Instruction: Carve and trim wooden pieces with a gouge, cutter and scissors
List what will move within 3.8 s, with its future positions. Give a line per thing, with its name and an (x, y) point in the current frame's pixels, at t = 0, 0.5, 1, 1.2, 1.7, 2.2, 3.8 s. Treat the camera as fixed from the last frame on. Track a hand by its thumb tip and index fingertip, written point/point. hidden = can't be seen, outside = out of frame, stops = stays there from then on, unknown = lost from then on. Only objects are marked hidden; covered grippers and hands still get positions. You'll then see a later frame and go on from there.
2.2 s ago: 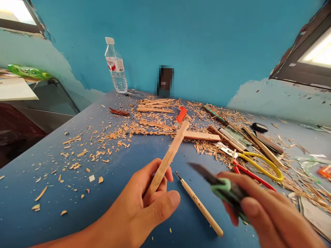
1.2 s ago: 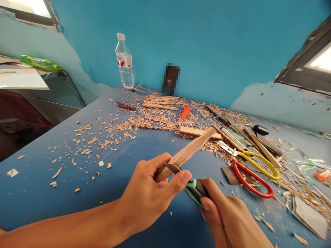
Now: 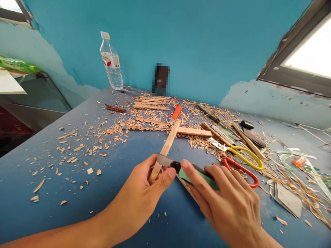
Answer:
carved light wooden stick: (165, 149) (174, 161) (184, 175) (199, 176) (214, 187) (170, 164) (173, 171)
green and black utility knife: (198, 177) (240, 152) (246, 157) stops
wooden-handled gouge: (187, 189) (187, 189) (187, 189) (187, 189) (187, 189) (183, 180) (203, 185)
right hand: (195, 178)/(184, 158) (239, 152)/(236, 140) (211, 179)/(202, 173) (225, 180)/(218, 174) (233, 205)/(240, 205) (192, 183)/(195, 189) (212, 187)/(205, 179)

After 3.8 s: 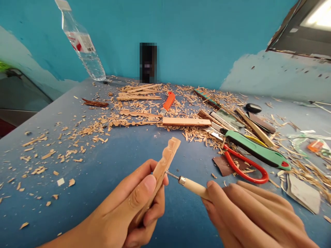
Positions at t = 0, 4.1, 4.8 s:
wooden-handled gouge: (199, 189) (195, 193) (202, 204)
left hand: (157, 178)/(165, 191) (174, 126)/(174, 122) (178, 114)/(177, 114)
right hand: (209, 197)/(199, 188) (213, 189)/(204, 179) (212, 202)/(207, 203)

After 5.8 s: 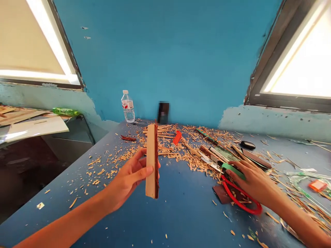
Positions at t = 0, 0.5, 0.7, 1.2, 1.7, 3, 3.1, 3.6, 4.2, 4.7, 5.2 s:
green and black utility knife: (234, 171) (239, 170) (247, 167) (217, 189) (205, 196) (192, 222) (191, 218) (193, 221) (192, 223) (208, 217) (238, 206)
wood block with reddish bark: (152, 161) (144, 168) (147, 171) (169, 205) (162, 189) (168, 191) (167, 188) (168, 190) (168, 192) (171, 194) (188, 188)
left hand: (154, 166)/(156, 156) (145, 160)/(161, 168) (147, 162)/(165, 172) outside/(181, 186) (166, 196)/(162, 193) (170, 194)/(168, 187) (168, 193)/(167, 187) (167, 193)/(166, 191) (168, 193)/(165, 193) (172, 197)/(173, 197) (188, 192)/(188, 194)
right hand: (229, 171)/(229, 164) (233, 172)/(233, 165) (236, 169)/(237, 163) (199, 186)/(199, 177) (193, 195)/(186, 183) (184, 227)/(179, 193) (180, 227)/(178, 192) (184, 227)/(182, 195) (188, 227)/(183, 199) (200, 223)/(190, 208) (222, 207)/(209, 184)

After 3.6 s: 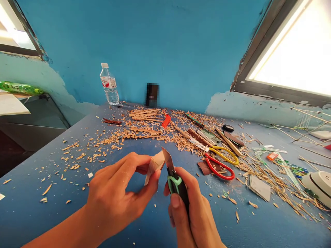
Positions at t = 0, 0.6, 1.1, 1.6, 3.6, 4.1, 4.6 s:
green and black utility knife: (179, 191) (178, 192) (193, 187) (220, 176) (204, 215) hidden hidden
wood block with reddish bark: (156, 165) (156, 168) (160, 168) (175, 161) (158, 187) (170, 206) (159, 188)
left hand: (155, 169)/(154, 167) (155, 168)/(153, 169) (160, 172)/(161, 171) (176, 166)/(176, 168) (154, 192)/(153, 189) (160, 199)/(169, 188) (160, 199)/(165, 191)
right hand: (171, 196)/(169, 171) (175, 196)/(171, 173) (187, 191)/(177, 180) (206, 175)/(195, 158) (197, 225)/(178, 206) unknown

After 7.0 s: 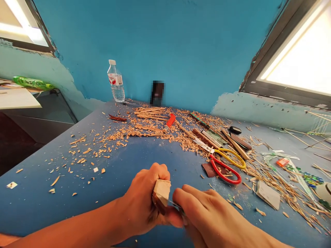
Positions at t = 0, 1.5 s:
green and black utility knife: (181, 212) (209, 185)
wood block with reddish bark: (161, 194) (168, 180)
left hand: (183, 242)/(165, 195) (161, 196)/(155, 187)
right hand: (185, 209)/(180, 222) (199, 194)/(191, 187)

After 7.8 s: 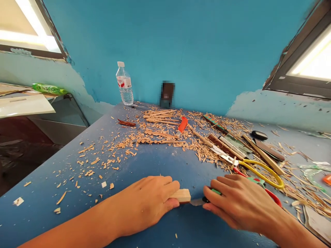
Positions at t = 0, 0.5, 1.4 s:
green and black utility knife: (228, 194) (255, 185) (220, 201)
wood block with reddish bark: (176, 196) (173, 192) (162, 184)
left hand: (176, 200)/(170, 205) (174, 199)/(169, 203) (155, 161)/(155, 156)
right hand: (206, 202)/(214, 200) (243, 182)/(236, 179) (207, 210)/(197, 188)

